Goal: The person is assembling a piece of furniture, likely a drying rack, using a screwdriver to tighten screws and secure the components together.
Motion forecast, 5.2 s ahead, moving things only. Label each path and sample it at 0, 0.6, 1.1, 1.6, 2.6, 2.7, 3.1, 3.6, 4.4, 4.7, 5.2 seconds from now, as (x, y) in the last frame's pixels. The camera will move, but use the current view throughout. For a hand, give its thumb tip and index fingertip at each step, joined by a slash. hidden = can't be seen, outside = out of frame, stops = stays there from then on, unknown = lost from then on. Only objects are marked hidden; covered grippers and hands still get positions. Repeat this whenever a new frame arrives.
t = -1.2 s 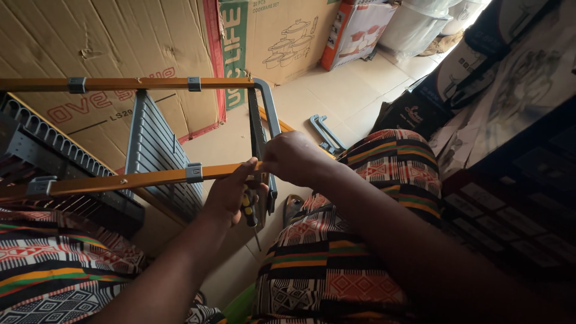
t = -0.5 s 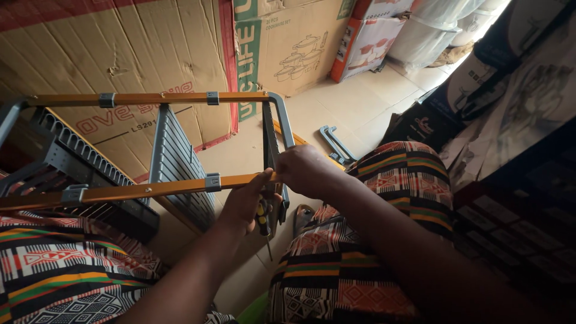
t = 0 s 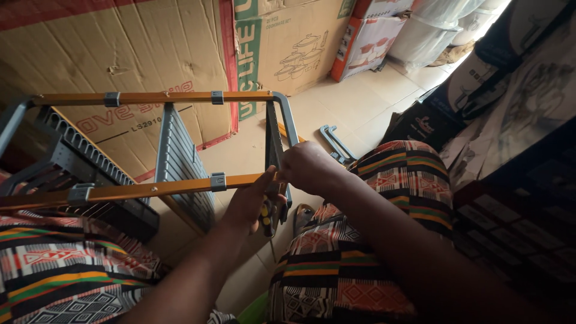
black and yellow screwdriver: (267, 223) (270, 221) (270, 221) (270, 219) (270, 221) (271, 221) (269, 222) (269, 222) (267, 221) (268, 220) (244, 228)
left hand: (273, 169)/(279, 178) (274, 167)/(284, 180) (273, 166)/(283, 179) (272, 166)/(282, 179) (272, 168)/(282, 181) (273, 168)/(282, 183) (272, 168)/(282, 179) (272, 168)/(281, 181) (270, 167)/(279, 184) (269, 167)/(279, 183) (279, 174)/(277, 196)

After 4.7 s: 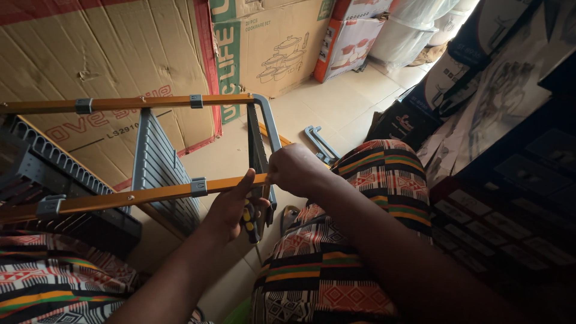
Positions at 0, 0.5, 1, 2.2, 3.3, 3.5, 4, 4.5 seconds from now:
black and yellow screwdriver: (250, 226) (225, 236) (242, 157) (291, 118) (285, 112) (284, 112) (278, 115) (288, 113)
left hand: (250, 172)/(261, 187) (259, 179)/(259, 201) (210, 110)/(229, 126) (262, 183)/(260, 176) stops
right hand: (268, 179)/(272, 178) (268, 181)/(269, 173) (262, 175)/(267, 173) (277, 136)/(274, 141) (274, 139)/(273, 141) (273, 140)/(273, 142) (270, 147)/(271, 148) (275, 141)/(274, 142)

